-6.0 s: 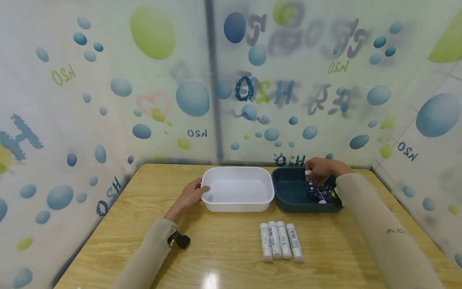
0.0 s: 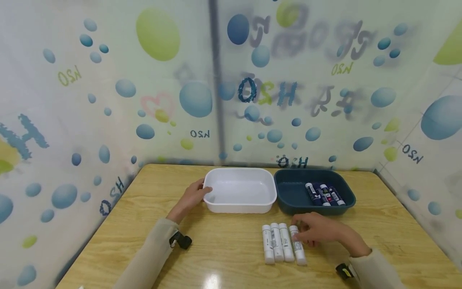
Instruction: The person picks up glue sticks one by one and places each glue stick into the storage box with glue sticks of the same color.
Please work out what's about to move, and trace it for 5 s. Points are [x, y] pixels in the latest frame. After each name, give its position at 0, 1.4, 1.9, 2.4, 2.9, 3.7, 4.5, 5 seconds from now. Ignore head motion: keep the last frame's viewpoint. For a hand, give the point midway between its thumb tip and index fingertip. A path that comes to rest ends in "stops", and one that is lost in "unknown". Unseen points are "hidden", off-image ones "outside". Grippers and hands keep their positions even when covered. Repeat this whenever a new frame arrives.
white glue stick: [297, 245] [307, 240] [308, 234] [307, 226] [301, 210] [286, 182] [269, 165] [263, 174]
right hand: [288, 235] [297, 230] [297, 224] [297, 217] [293, 202] [280, 175] [263, 159] [257, 168]

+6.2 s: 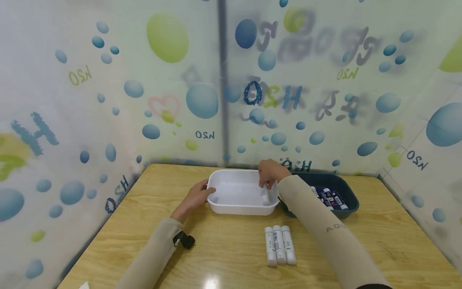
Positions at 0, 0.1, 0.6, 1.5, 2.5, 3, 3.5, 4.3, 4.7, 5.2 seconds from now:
right hand: [258, 183] [258, 184] [260, 186] [256, 188] [258, 188] [271, 207] [277, 220] [280, 229] [279, 232] [279, 235]

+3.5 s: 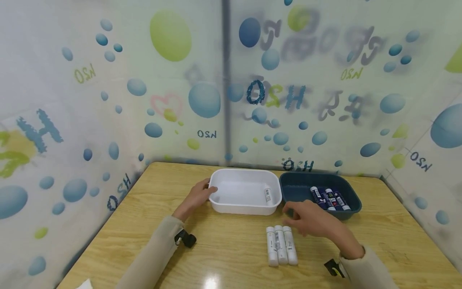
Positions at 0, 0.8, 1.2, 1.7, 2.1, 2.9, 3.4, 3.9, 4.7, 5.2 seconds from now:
white glue stick: [290, 245] [290, 245] [290, 245] [290, 245] [293, 244] [297, 241] [296, 241] [295, 231] [291, 214] [280, 194]
right hand: [279, 220] [281, 229] [280, 232] [281, 235] [286, 236] [288, 233] [286, 233] [285, 223] [283, 206] [274, 186]

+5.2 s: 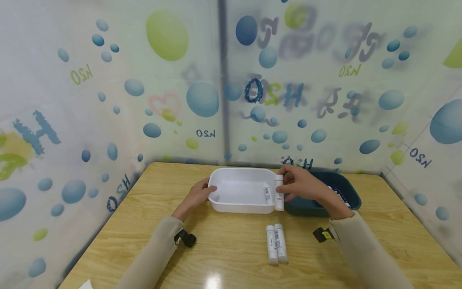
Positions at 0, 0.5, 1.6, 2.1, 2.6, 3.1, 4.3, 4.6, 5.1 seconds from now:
white glue stick: [279, 193] [266, 181] [260, 185] [262, 189] [262, 194] stops
right hand: [273, 185] [259, 174] [254, 176] [253, 180] [256, 187] [259, 189] [256, 188] [265, 202] [271, 216]

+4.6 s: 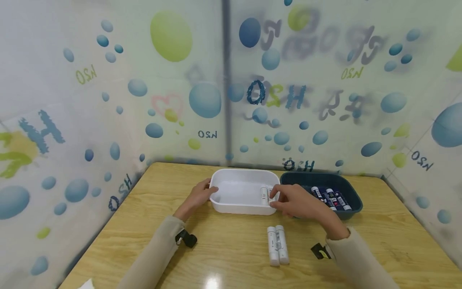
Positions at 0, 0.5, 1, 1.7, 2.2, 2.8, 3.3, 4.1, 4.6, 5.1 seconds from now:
white glue stick: [282, 244] [282, 244] [282, 244] [282, 244] [287, 242] [288, 240] [290, 236] [290, 228] [287, 218] [277, 198]
right hand: [267, 203] [273, 218] [274, 224] [274, 234] [279, 233] [279, 233] [281, 228] [281, 220] [278, 210] [269, 190]

